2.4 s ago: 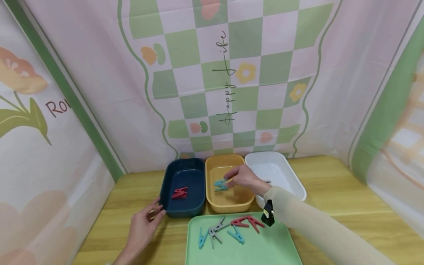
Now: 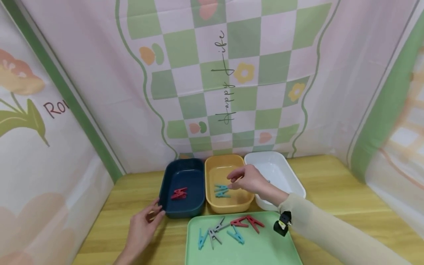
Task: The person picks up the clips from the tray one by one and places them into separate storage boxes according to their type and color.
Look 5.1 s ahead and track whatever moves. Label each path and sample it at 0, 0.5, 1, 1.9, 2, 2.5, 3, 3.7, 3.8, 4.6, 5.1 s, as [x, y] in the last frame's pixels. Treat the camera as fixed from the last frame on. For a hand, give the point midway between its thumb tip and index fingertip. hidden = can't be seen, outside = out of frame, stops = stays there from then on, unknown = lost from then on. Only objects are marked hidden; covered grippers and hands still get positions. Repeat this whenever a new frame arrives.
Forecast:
turquoise clothespin: [237, 236] [237, 236] [237, 236] [237, 236] [237, 236] [237, 236] [237, 236] [236, 239] [236, 242] [236, 244] [236, 247]
right hand: [237, 182] [245, 186] [249, 194] [255, 213] [255, 214] [254, 226] [248, 233] [246, 244] [246, 244] [251, 240] [251, 244]

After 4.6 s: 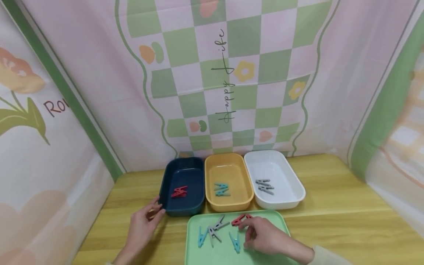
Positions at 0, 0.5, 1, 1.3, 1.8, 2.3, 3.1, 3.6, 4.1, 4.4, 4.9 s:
turquoise clothespin: [236, 243] [236, 246] [235, 247] [235, 247] [235, 248] [235, 248] [235, 239] [235, 231] [236, 222] [236, 215] [236, 204]
right hand: [250, 239] [251, 242] [253, 241] [250, 245] [251, 247] [251, 247] [251, 238] [252, 231] [253, 221] [253, 216] [253, 204]

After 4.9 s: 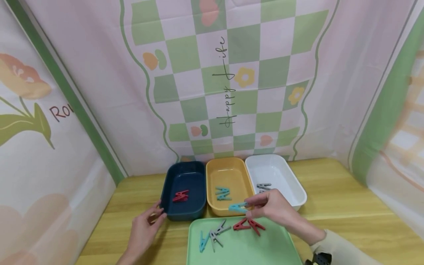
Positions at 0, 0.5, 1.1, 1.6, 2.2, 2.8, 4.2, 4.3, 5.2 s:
turquoise clothespin: [238, 208] [238, 196] [235, 188] [233, 182] [228, 179] [224, 178] [221, 181] [221, 182] [222, 186]
right hand: [254, 207] [254, 196] [251, 187] [248, 182] [241, 179] [237, 177] [233, 180] [234, 180] [231, 173]

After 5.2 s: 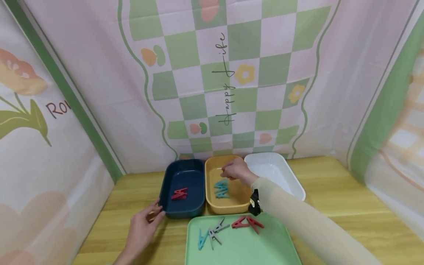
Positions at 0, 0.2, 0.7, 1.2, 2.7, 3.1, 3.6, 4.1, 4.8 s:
red clothespin: [254, 224] [254, 224] [254, 224] [254, 224] [254, 224] [254, 224] [254, 223] [254, 222] [256, 233]
right hand: [230, 172] [231, 171] [236, 174] [244, 187] [261, 217] [261, 221] [260, 222] [262, 224] [267, 232]

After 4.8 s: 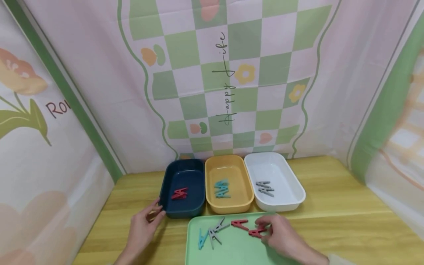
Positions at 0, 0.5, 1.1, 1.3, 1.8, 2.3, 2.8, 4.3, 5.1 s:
red clothespin: [256, 233] [255, 235] [251, 237] [251, 237] [250, 240] [249, 240] [249, 240] [241, 224] [235, 211]
right hand: [267, 232] [267, 232] [265, 233] [267, 235] [264, 238] [263, 239] [262, 239] [257, 223] [252, 210]

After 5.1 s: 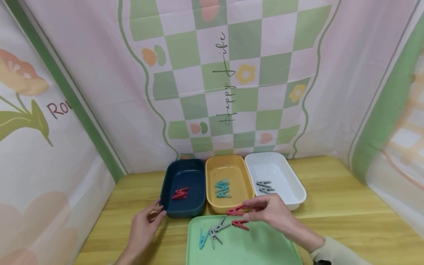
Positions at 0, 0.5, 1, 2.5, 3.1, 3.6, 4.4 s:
red clothespin: [236, 211] [230, 201] [224, 194] [199, 180] [187, 177] [182, 179] [177, 190]
right hand: [253, 209] [247, 199] [239, 191] [213, 179] [201, 175] [195, 178] [189, 188]

